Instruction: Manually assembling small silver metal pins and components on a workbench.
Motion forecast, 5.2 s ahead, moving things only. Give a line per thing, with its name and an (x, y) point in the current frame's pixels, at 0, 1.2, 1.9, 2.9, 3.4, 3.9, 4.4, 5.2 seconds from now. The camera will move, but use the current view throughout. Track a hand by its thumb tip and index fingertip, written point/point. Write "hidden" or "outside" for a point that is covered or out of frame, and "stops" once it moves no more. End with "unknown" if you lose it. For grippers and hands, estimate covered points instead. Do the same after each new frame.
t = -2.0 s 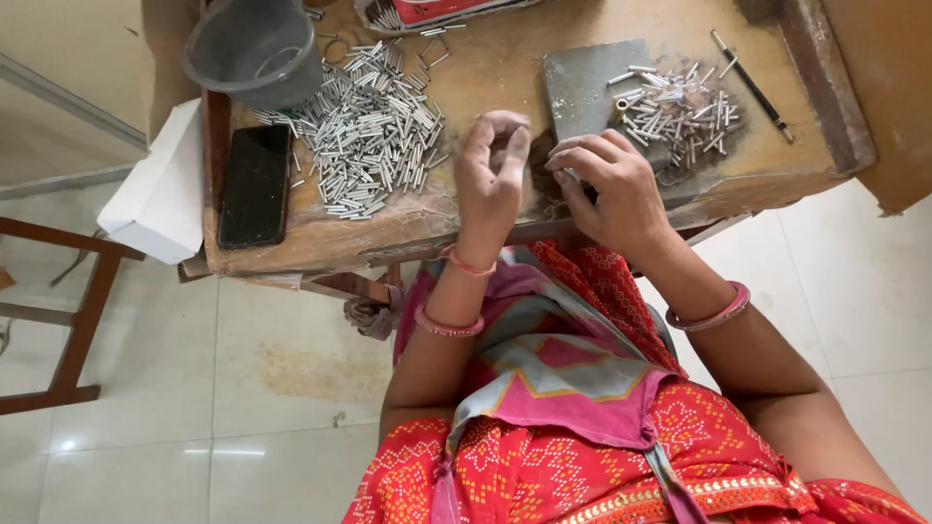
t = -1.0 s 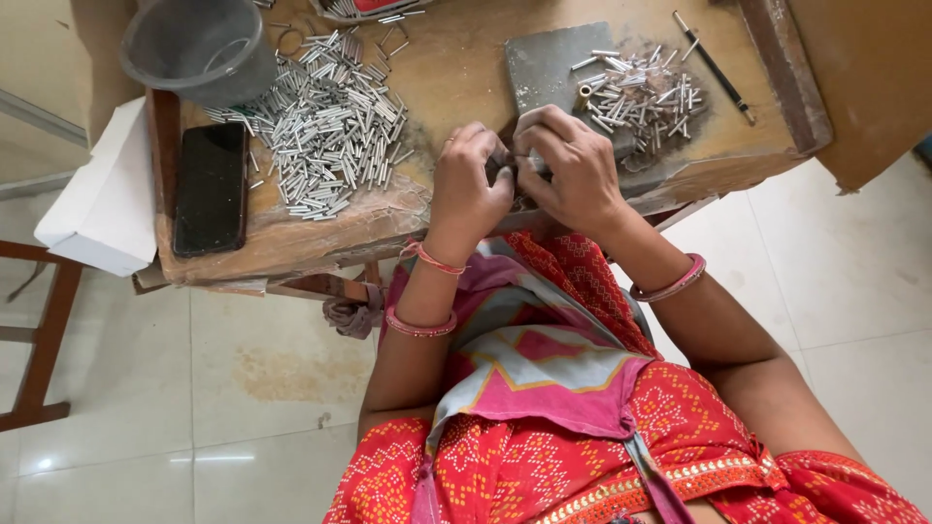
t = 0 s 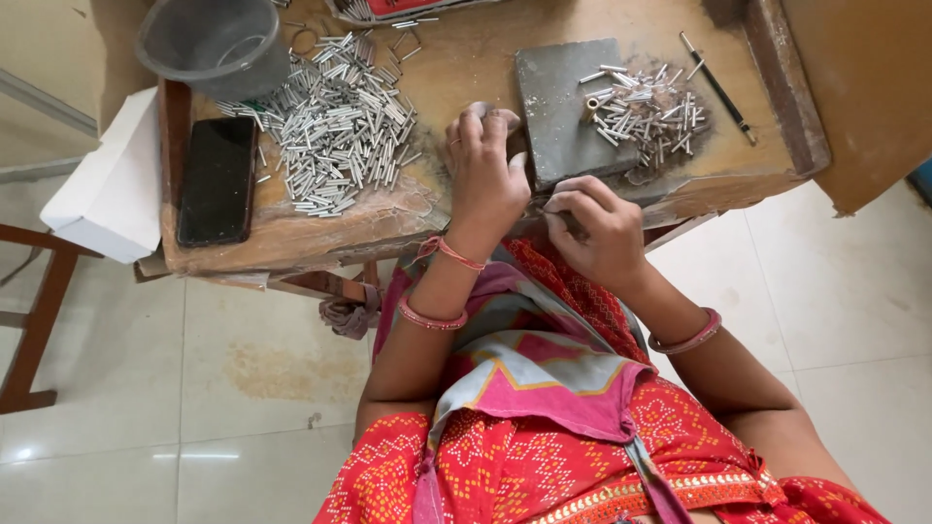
left hand: (516, 155)/(511, 120) (501, 201)/(503, 195) (555, 213)/(566, 205) (575, 250)/(564, 242) (577, 248)/(563, 240) (579, 250)/(565, 241) (581, 251)/(565, 246) (588, 251)/(574, 246)
right hand: (551, 211)/(555, 205) (563, 227)/(567, 217) (591, 208)/(581, 209) (608, 247)/(610, 241) (603, 244)/(606, 242) (603, 248)/(602, 231) (592, 252)/(607, 232) (603, 249)/(614, 243)

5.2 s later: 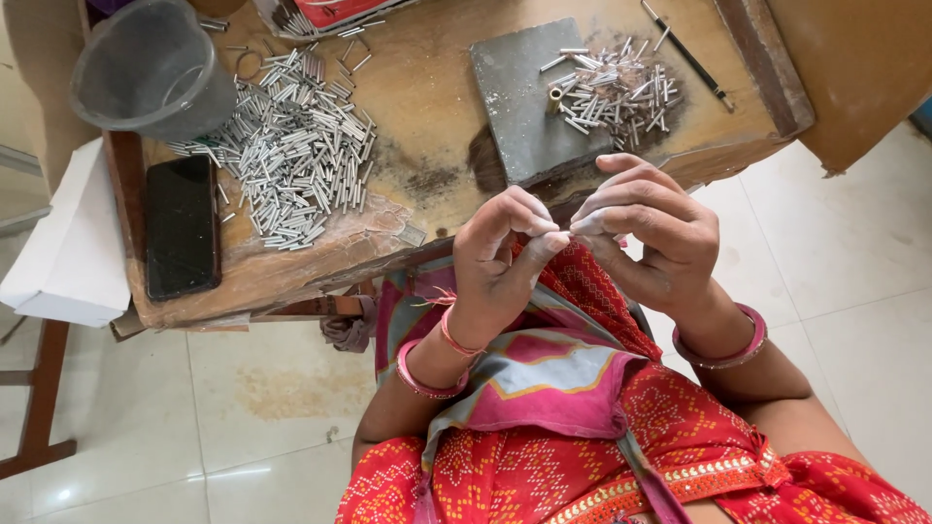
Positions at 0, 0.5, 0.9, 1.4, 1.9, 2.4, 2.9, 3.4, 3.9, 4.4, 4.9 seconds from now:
small silver metal pin: (565, 233) (529, 201) hidden hidden hidden hidden hidden hidden hidden hidden hidden
left hand: (562, 236)/(546, 233) (522, 205)/(514, 217) (550, 230)/(478, 150) (421, 113)/(465, 93) (472, 169)/(468, 155) (513, 216)/(513, 173) (511, 203)/(504, 202) (395, 151)/(382, 129) (435, 165)/(437, 160) (533, 207)/(537, 195) (541, 234)/(548, 218)
right hand: (576, 233)/(586, 226) (538, 208)/(542, 199) (609, 109)/(625, 95) (488, 166)/(481, 148) (487, 167)/(485, 153) (532, 192)/(524, 189) (522, 223)/(533, 183) (536, 198)/(538, 187) (532, 198)/(536, 191) (568, 189)/(557, 190) (570, 238)/(557, 218)

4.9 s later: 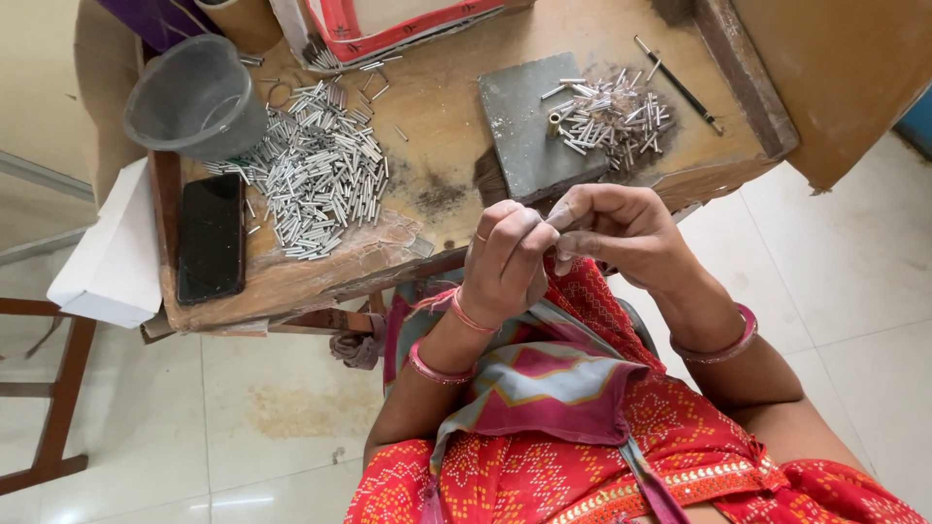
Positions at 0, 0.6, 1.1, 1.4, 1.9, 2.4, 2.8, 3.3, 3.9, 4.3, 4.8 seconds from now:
small silver metal pin: hidden (559, 224) (559, 223) (564, 223) (568, 224) (571, 231) (573, 233) (571, 243) (565, 185) hidden hidden
left hand: (544, 238)/(550, 222) (553, 234)/(536, 229) (558, 234)/(546, 229) (560, 231)/(544, 224) (562, 230)/(546, 224) (564, 234)/(554, 234) (567, 238)/(553, 232) (568, 240)/(553, 244) (563, 217)/(527, 164) (515, 175)/(489, 141) (466, 155)/(468, 150)
right hand: (571, 242)/(558, 225) (582, 223)/(578, 218) (575, 219)/(573, 210) (587, 226)/(581, 210) (577, 226)/(576, 211) (575, 231)/(590, 222) (576, 236)/(589, 226) (577, 247)/(587, 236) (574, 197)/(578, 189) (581, 142)/(581, 142) (499, 186)/(496, 174)

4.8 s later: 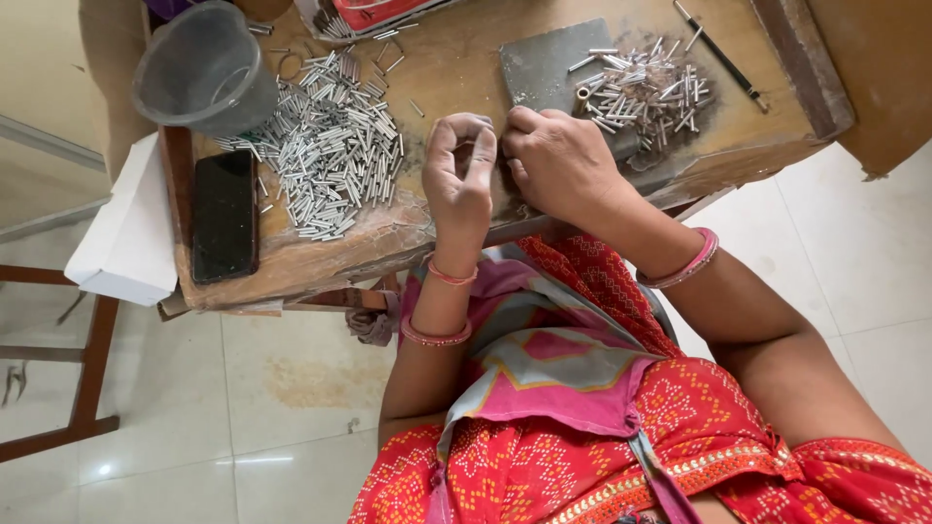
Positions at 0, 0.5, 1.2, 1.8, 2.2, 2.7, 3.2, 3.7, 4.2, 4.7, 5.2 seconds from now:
small silver metal pin: (417, 108) (417, 108) (417, 108) (461, 143) (498, 171) (553, 213) (557, 226) (561, 239) (570, 247) stops
left hand: (480, 132)/(482, 125) (502, 166)/(496, 159) (542, 196)/(532, 194) (410, 115)/(420, 66) (446, 209)/(455, 196) (540, 217)/(548, 204) (544, 235)/(544, 226) (558, 237)/(544, 230) (568, 246)/(551, 242) (565, 248)/(552, 244) (566, 239)/(556, 234)
right hand: (515, 165)/(512, 152) (516, 161)/(517, 149) (552, 219)/(551, 192) (557, 196)/(562, 187) (557, 195)/(565, 183) (578, 202)/(567, 204) (576, 231)/(561, 221) (597, 235)/(594, 231) (595, 236)/(592, 232) (581, 244)/(581, 224) (591, 236)/(587, 217)

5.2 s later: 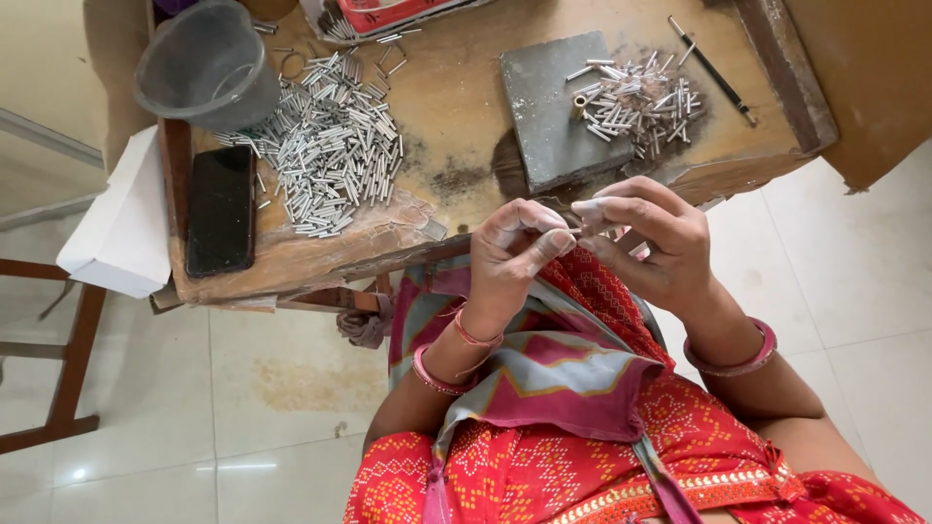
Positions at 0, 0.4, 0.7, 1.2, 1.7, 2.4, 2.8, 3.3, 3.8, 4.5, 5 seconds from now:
small silver metal pin: (574, 230) (578, 229) (501, 201) (520, 215) (536, 221) hidden hidden hidden hidden hidden hidden
left hand: (563, 235)/(555, 230) (569, 232)/(555, 230) (506, 208)/(490, 213) (512, 216)/(501, 217) (537, 226)/(521, 224) (556, 215)/(496, 141) (487, 109)/(506, 100) (482, 132)/(483, 134) (498, 166)/(491, 164) (534, 194)/(528, 192) (535, 202)/(531, 206)
right hand: (588, 232)/(585, 213) (582, 231)/(580, 214) (552, 206)/(559, 198) (537, 214)/(539, 201) (549, 219)/(550, 209) (601, 127)/(608, 119) (549, 155)/(549, 147) (515, 164)/(514, 155) (517, 161)/(518, 145) (543, 232)/(539, 217) (554, 207)/(555, 195)

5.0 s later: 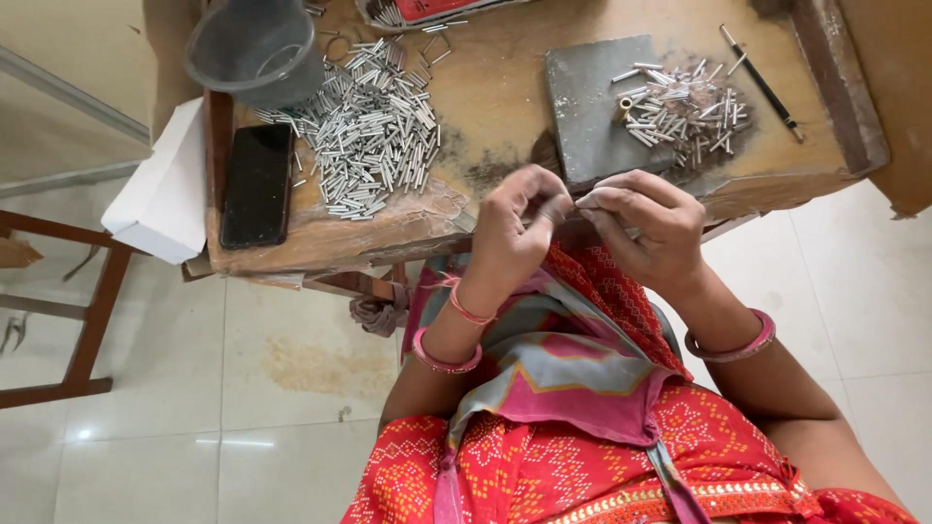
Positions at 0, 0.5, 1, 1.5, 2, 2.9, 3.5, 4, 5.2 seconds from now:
small silver metal pin: hidden hidden (560, 174) hidden hidden (629, 231) (633, 232) (636, 238) (602, 187)
left hand: (570, 201)/(566, 205) (427, 141)/(423, 132) (543, 184)/(557, 169) (611, 223)/(628, 209) (609, 237)/(623, 227) (617, 237)/(604, 230) (622, 234)/(610, 225) (626, 240)/(616, 237) (600, 193)/(586, 200)
right hand: (590, 207)/(593, 195) (587, 202)/(592, 196) (591, 207)/(599, 196) (643, 207)/(631, 206) (638, 245)/(624, 228) (648, 235)/(647, 228) (653, 233)/(655, 218) (646, 240)/(659, 228) (612, 201)/(619, 184)

